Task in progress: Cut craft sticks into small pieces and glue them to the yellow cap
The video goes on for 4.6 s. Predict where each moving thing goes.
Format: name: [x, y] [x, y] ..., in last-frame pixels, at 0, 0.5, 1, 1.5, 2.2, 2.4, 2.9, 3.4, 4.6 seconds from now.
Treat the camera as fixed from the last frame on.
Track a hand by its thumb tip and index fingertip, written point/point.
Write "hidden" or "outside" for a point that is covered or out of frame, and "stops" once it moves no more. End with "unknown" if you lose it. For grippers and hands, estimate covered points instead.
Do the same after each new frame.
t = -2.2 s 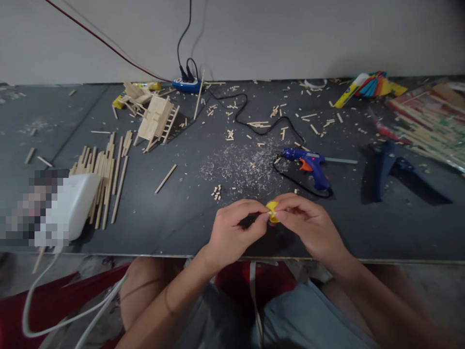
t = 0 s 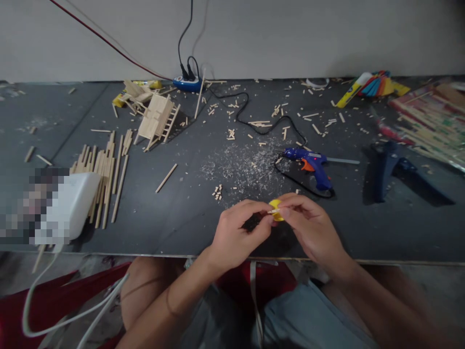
yellow plastic cap: [277, 209] [274, 210] [273, 209] [271, 206] [270, 207] [270, 208] [269, 204] [272, 204] [271, 207]
left hand: [268, 219]/[276, 212] [270, 217]/[275, 217] [268, 214]/[273, 215] [267, 213]/[270, 211] [269, 215]/[271, 215] [268, 215]/[272, 215] [267, 216]/[273, 212] [268, 218]/[276, 213] [267, 217]/[269, 196]

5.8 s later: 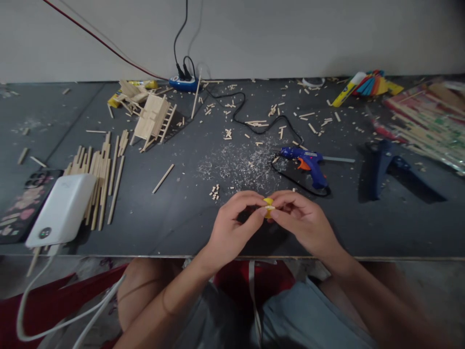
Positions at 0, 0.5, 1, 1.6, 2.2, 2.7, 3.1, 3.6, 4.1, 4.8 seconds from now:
yellow plastic cap: [268, 207] [267, 209] [267, 209] [266, 207] [267, 205] [265, 202] [257, 194] [258, 196] [261, 194] [269, 206]
blue hot glue gun: [306, 160] [306, 160] [306, 160] [306, 160] [306, 160] [306, 160] [306, 160] [310, 162] [318, 163] [313, 177]
left hand: [264, 213]/[269, 207] [263, 212]/[268, 211] [263, 214]/[270, 213] [262, 213]/[266, 215] [263, 212]/[266, 203] [265, 210]/[262, 195] [257, 200]/[253, 188] [260, 202]/[253, 184] [264, 201]/[256, 180] [270, 214]/[271, 195]
right hand: [273, 213]/[274, 208] [271, 214]/[271, 212] [271, 214]/[271, 212] [269, 217]/[267, 214] [273, 212]/[272, 207] [276, 209]/[275, 197] [330, 167]/[336, 164] [313, 172]/[326, 165] [304, 177]/[307, 175] [291, 194]/[293, 179]

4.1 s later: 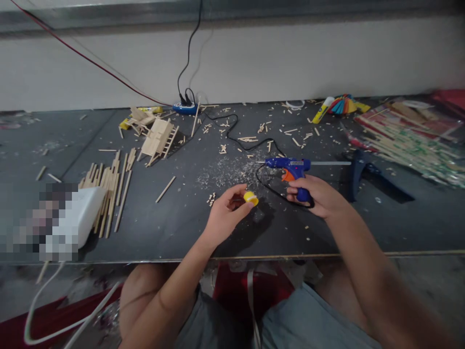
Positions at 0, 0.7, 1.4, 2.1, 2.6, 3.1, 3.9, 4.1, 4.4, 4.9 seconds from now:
yellow plastic cap: [251, 199] [256, 208] [256, 207] [261, 208] [261, 210] [261, 217] [240, 197] stops
blue hot glue gun: [293, 171] [287, 181] [280, 187] [283, 186] [279, 189] [275, 191] [287, 197] stops
left hand: [253, 204]/[247, 187] [258, 214]/[258, 199] [255, 213]/[253, 201] [257, 218]/[259, 203] [261, 224]/[251, 203] [267, 230]/[264, 206] [245, 206]/[237, 191] [243, 204]/[237, 189] [243, 205]/[237, 191] [244, 205]/[240, 192]
right hand: [287, 183]/[290, 182] [275, 198]/[277, 185] [265, 207]/[268, 194] [268, 202]/[271, 192] [265, 201]/[266, 195] [263, 202]/[263, 197] [274, 207]/[278, 217] unknown

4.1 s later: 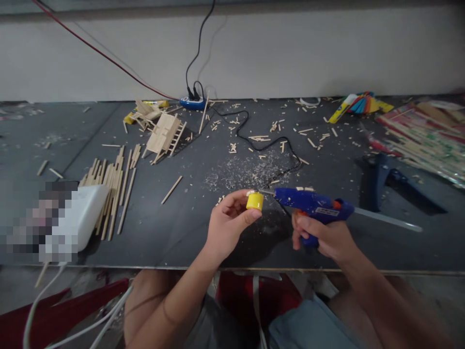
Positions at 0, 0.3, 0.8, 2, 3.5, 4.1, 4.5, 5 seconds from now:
yellow plastic cap: [255, 202] [256, 202] [258, 203] [232, 187] [226, 185] [234, 188] [258, 206] [267, 214]
blue hot glue gun: [316, 208] [315, 207] [315, 207] [301, 173] stops
left hand: [261, 212]/[253, 194] [262, 213]/[253, 196] [263, 213]/[256, 197] [231, 188]/[237, 188] [231, 191]/[226, 180] [239, 195]/[233, 184] [264, 215]/[258, 200] [272, 225]/[267, 206]

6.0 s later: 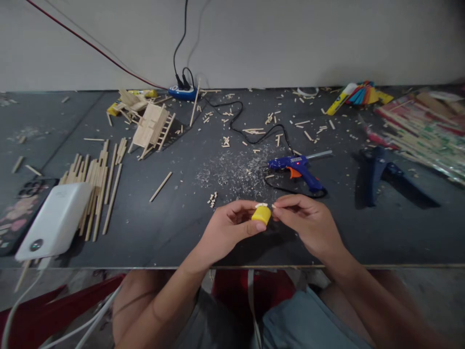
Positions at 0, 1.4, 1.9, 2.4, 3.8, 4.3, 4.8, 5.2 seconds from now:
small cut craft stick piece: [273, 206] [271, 209] [270, 206] [273, 211] [276, 215] [276, 216] [274, 209] [274, 210]
right hand: [275, 211]/[275, 207] [274, 215]/[274, 212] [275, 216]/[277, 195] [274, 218]/[275, 209] [276, 220]/[277, 217] [275, 221]/[277, 217] [275, 217]/[277, 203] [273, 215]/[273, 209]

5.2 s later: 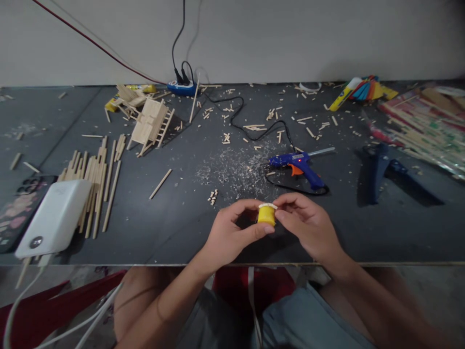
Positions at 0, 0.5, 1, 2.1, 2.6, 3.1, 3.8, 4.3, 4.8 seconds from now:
yellow plastic cap: [267, 215] [267, 216] [268, 216] [268, 216] [268, 217] [268, 217] [264, 212] [265, 214] [272, 231]
small cut craft stick piece: [275, 207] [275, 207] [275, 207] [275, 206] [274, 207] [274, 208] [271, 203] [275, 208] [285, 230]
left hand: [272, 230]/[266, 208] [274, 231]/[267, 209] [272, 231]/[267, 209] [270, 232]/[268, 201] [272, 231]/[271, 207] [272, 232]/[271, 208] [268, 226]/[267, 204] [267, 227]/[257, 193] [273, 249]/[262, 207]
right hand: [274, 212]/[275, 207] [275, 210]/[275, 212] [275, 210]/[275, 212] [276, 210]/[277, 210] [276, 211]/[276, 211] [277, 210]/[277, 210] [272, 213]/[279, 205] [266, 219]/[262, 217] [273, 244]/[270, 229]

